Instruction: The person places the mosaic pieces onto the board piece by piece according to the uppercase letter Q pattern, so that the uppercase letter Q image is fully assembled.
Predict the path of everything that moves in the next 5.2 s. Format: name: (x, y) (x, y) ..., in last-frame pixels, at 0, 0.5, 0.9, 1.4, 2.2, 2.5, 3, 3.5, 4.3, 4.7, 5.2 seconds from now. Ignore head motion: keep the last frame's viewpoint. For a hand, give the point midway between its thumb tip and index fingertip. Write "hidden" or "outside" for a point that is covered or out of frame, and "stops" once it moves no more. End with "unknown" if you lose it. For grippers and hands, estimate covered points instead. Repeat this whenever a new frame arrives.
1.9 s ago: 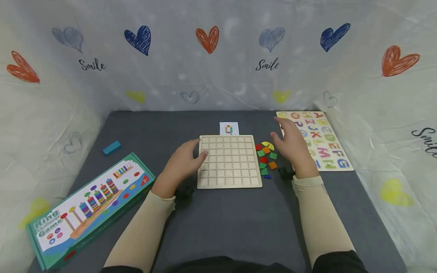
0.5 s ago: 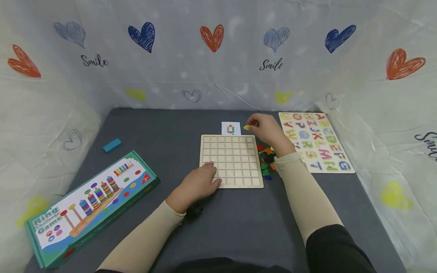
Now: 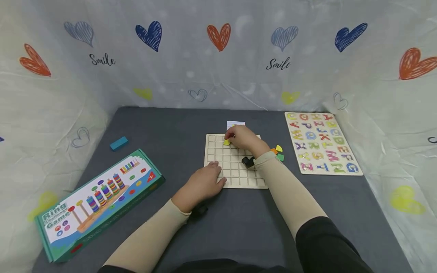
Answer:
red square mosaic piece: (266, 148) (266, 148) (266, 148) (266, 148) (266, 148) (266, 148) (266, 148) (266, 148) (265, 146) (266, 146) (235, 140)
right hand: (226, 140) (224, 142) (224, 143) (224, 144) (266, 136) (275, 150) (280, 157) (281, 156) (263, 146) (262, 145) (234, 138)

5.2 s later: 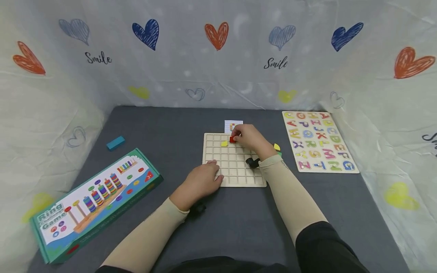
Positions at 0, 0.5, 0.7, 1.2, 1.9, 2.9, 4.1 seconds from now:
yellow quarter-circle mosaic piece: (277, 146) (277, 146) (277, 146) (276, 146) (276, 146) (269, 140) (238, 144)
right hand: (232, 137) (230, 142) (230, 142) (256, 139) (275, 148) (268, 138) (240, 142)

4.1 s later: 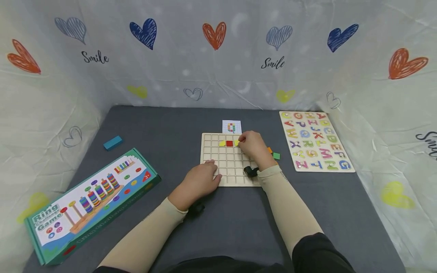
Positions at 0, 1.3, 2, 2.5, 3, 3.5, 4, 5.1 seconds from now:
green square mosaic piece: (277, 156) (277, 156) (276, 154) (247, 145) (237, 148) stops
right hand: (238, 142) (270, 146) (276, 154) (247, 144) (237, 147) (236, 149) (254, 143) (261, 151)

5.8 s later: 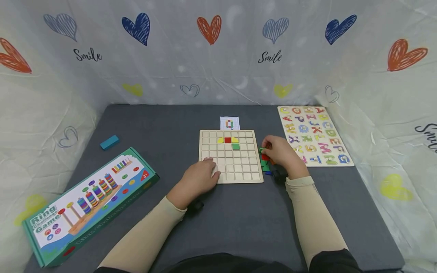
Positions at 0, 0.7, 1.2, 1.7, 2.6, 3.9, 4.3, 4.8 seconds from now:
green square mosaic piece: (262, 150) (236, 152) stops
orange square mosaic piece: (268, 146) (268, 146) (268, 146) (268, 146) (267, 147) (222, 144) (220, 145) (220, 147)
right hand: (260, 149) (236, 150) (235, 152) (243, 146) (266, 145) (222, 142) (220, 144) (220, 146)

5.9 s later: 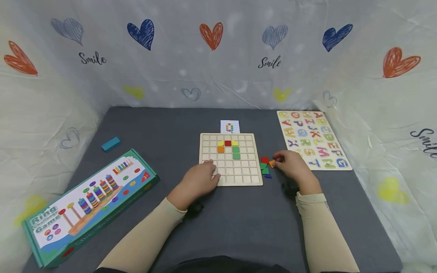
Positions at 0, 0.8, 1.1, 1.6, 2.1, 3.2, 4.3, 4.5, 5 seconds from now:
orange square mosaic piece: (272, 163) (262, 152) (229, 149) (220, 155) stops
green quarter-circle mosaic piece: (263, 166) (263, 166) hidden hidden hidden (263, 166) (229, 162) (221, 159) (221, 162)
right hand: (272, 161) (259, 151) (228, 148) (219, 152) (219, 155) (260, 166) (231, 160) (223, 158) (221, 163)

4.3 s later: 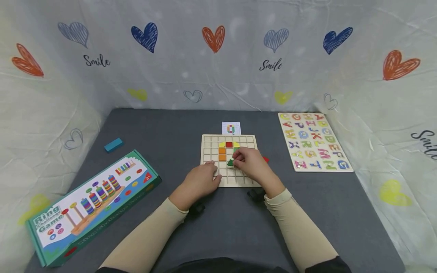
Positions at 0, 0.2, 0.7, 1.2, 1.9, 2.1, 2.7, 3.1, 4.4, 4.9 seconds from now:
green quarter-circle mosaic piece: (231, 163) (222, 160) (222, 163) stops
red square mosaic piece: (266, 160) (266, 160) (266, 160) (266, 160) (266, 160) (266, 160) (264, 160) (254, 151) (230, 165) (231, 164)
right hand: (232, 161) (225, 159) (223, 164) (221, 165) (242, 153) (263, 156) (263, 161) (253, 152) (229, 164) (256, 156)

